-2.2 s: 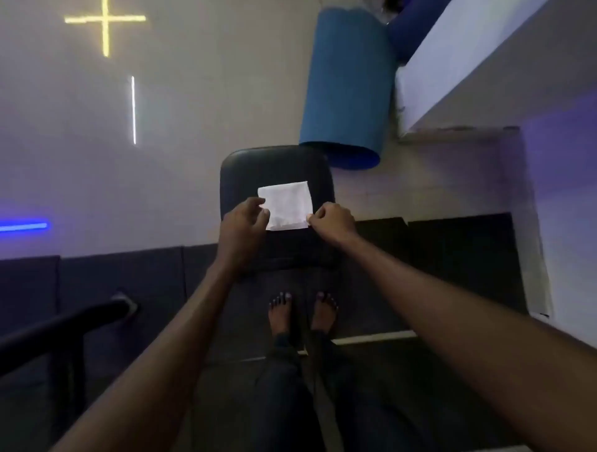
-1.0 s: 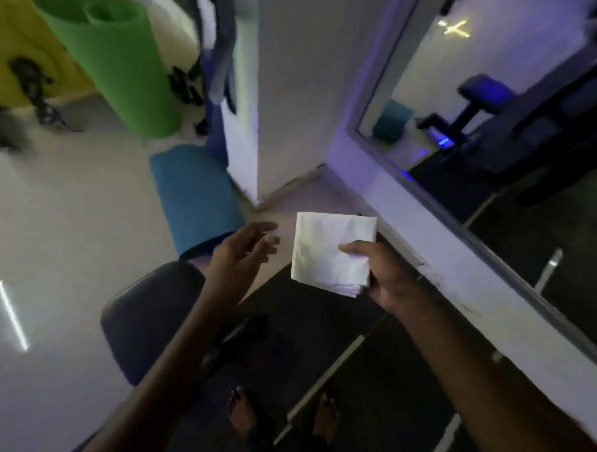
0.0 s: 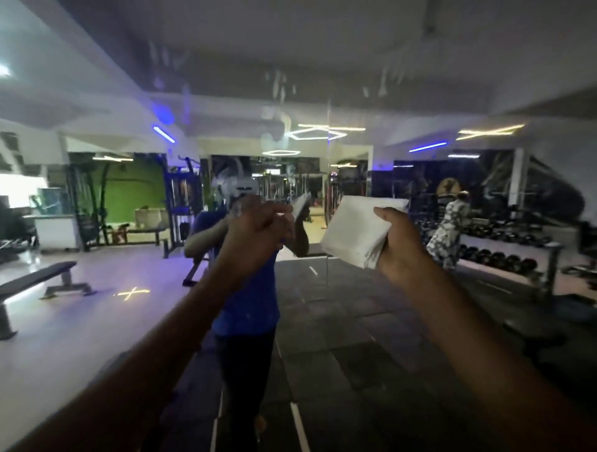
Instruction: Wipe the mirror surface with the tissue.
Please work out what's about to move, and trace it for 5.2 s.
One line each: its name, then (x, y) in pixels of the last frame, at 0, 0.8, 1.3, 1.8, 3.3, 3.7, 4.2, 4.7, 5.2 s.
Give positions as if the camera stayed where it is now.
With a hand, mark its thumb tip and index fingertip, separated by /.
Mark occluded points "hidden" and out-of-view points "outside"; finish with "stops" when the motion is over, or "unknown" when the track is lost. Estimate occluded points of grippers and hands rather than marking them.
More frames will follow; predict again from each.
folded white tissue: (362, 230) (426, 76) (380, 97) (362, 111) (417, 81) (406, 81) (367, 131) (398, 94) (386, 83)
left hand: (283, 220)/(290, 219) (323, 81)/(314, 61) (331, 77)/(315, 58) (318, 83)/(304, 66) (312, 94)/(306, 62) (310, 95)/(303, 65) (316, 103)/(307, 71) (311, 106)/(306, 78) (308, 107)/(308, 78)
right hand: (371, 213)/(362, 214) (402, 78)/(422, 63) (353, 113)/(369, 78) (346, 127)/(346, 98) (401, 70)/(417, 43) (390, 73)/(407, 45) (346, 131)/(350, 102) (380, 93)/(381, 67) (367, 85)/(368, 59)

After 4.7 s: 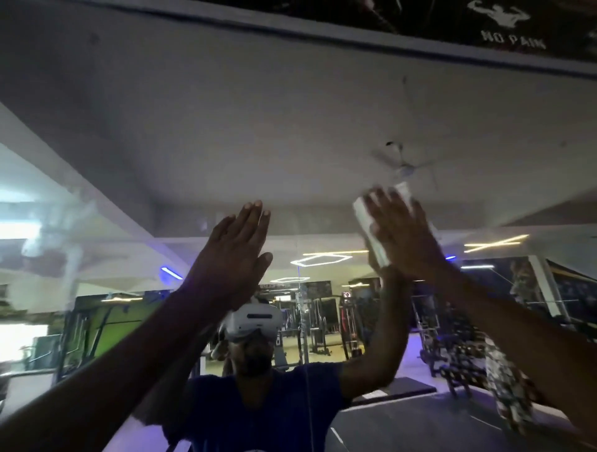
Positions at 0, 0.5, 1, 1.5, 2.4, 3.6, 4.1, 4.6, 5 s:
folded white tissue: (393, 225) (373, 213) (341, 268) (367, 239) (355, 144) (328, 246) (335, 260) (394, 277) (452, 264)
left hand: (267, 252)/(262, 216) (263, 254)/(263, 216) (265, 255)/(264, 216) (257, 228)/(254, 224) (265, 158)/(251, 126) (255, 244)/(246, 209) (252, 249)/(248, 208) (268, 284)/(257, 243) (294, 314)/(281, 267)
right hand: (368, 226)/(362, 195) (347, 218)/(343, 188) (309, 279)/(310, 239) (344, 252)/(340, 215) (339, 144)/(337, 118) (292, 266)/(292, 220) (305, 261)/(314, 221) (359, 276)/(376, 238) (424, 250)/(441, 225)

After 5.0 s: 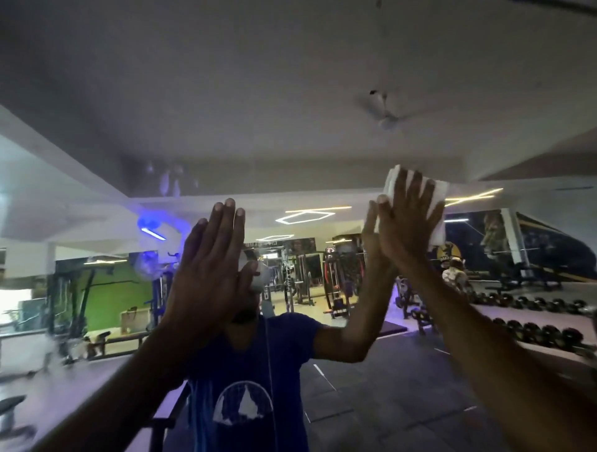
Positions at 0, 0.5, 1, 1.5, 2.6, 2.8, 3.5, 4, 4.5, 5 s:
folded white tissue: (412, 205) (381, 255) (402, 255) (337, 229) (319, 308) (326, 364) (474, 311) (435, 335) (377, 413) (334, 438)
left hand: (252, 256)/(237, 210) (256, 266)/(242, 221) (267, 294)/(260, 252) (241, 287)/(232, 241) (204, 346)/(195, 293) (217, 342)/(199, 295) (286, 364)/(268, 319) (269, 376)/(260, 328) (260, 384)/(255, 334) (256, 388)/(254, 337)
right hand: (386, 191)/(405, 167) (350, 243)/(367, 207) (373, 244)/(400, 210) (303, 232)/(316, 190) (282, 310)/(304, 265) (299, 382)/(294, 333) (442, 305)/(456, 273) (403, 327)/(423, 295) (338, 406)/(368, 358) outside/(307, 401)

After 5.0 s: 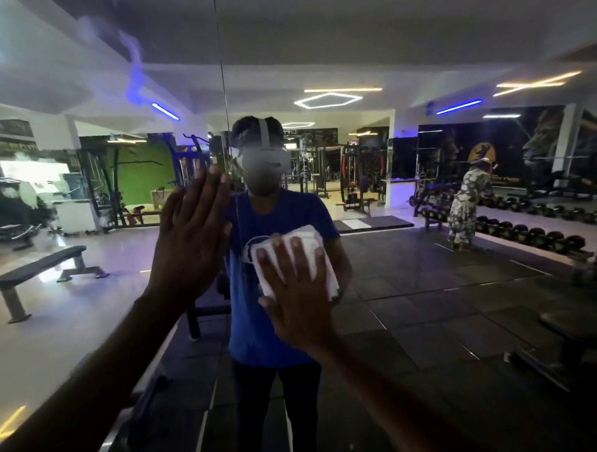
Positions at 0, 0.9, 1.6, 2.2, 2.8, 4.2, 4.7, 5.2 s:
folded white tissue: (294, 267) (288, 271) (306, 179) (327, 151) (183, 3) outside outside outside
left hand: (225, 221)/(220, 176) (207, 227)/(203, 187) (172, 232)/(161, 192) (123, 227)/(92, 178) outside outside outside outside
right hand: (270, 280)/(274, 239) (250, 280)/(267, 239) (269, 193)/(282, 147) (288, 149)/(320, 110) (127, 16)/outside outside outside outside

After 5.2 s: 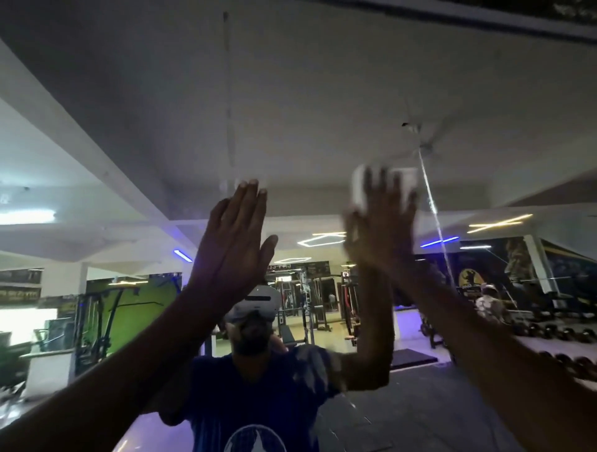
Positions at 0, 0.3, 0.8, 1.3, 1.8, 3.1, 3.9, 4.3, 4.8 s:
folded white tissue: (385, 202) (400, 178) (403, 227) (345, 301) (332, 301) (364, 122) (189, 247) (199, 230) (172, 252)
left hand: (271, 232)/(258, 192) (269, 233)/(256, 190) (269, 244)/(256, 202) (266, 275)/(260, 232) (248, 286)/(255, 241) (154, 196)/(157, 165) (121, 190)/(119, 154) (95, 220)/(98, 184) (88, 237)/(97, 198)
right hand: (345, 209)/(366, 171) (370, 183)/(376, 146) (376, 213)/(392, 184) (313, 302)/(330, 255) (303, 309)/(315, 260) (334, 120)/(351, 98) (151, 289)/(136, 231) (163, 249)/(173, 191) (139, 286)/(121, 236)

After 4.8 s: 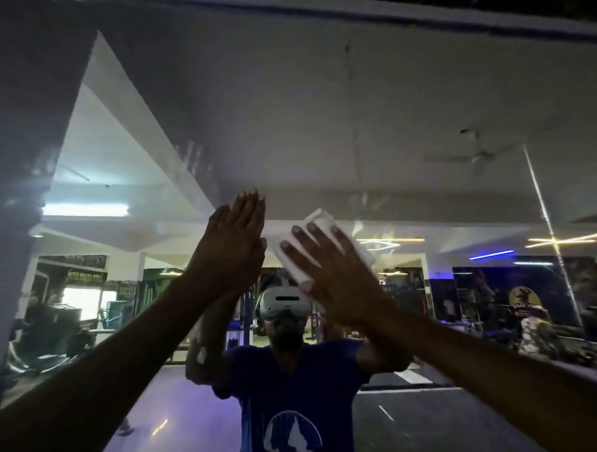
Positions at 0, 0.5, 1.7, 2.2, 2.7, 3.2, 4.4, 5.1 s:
folded white tissue: (325, 253) (355, 251) (384, 216) (344, 282) (347, 301) (354, 238) (404, 111) (425, 150)
left hand: (262, 237)/(257, 206) (265, 248)/(258, 214) (267, 248)/(258, 210) (266, 248)/(257, 210) (288, 261)/(284, 222) (291, 261)/(284, 224) (252, 163)/(240, 137) (307, 171)/(293, 141)
right hand: (298, 279)/(287, 238) (325, 276)/(321, 234) (345, 215)/(368, 182) (300, 287)/(317, 240) (311, 313)/(313, 262) (331, 252)/(325, 210) (372, 106)/(385, 87) (390, 150)/(406, 124)

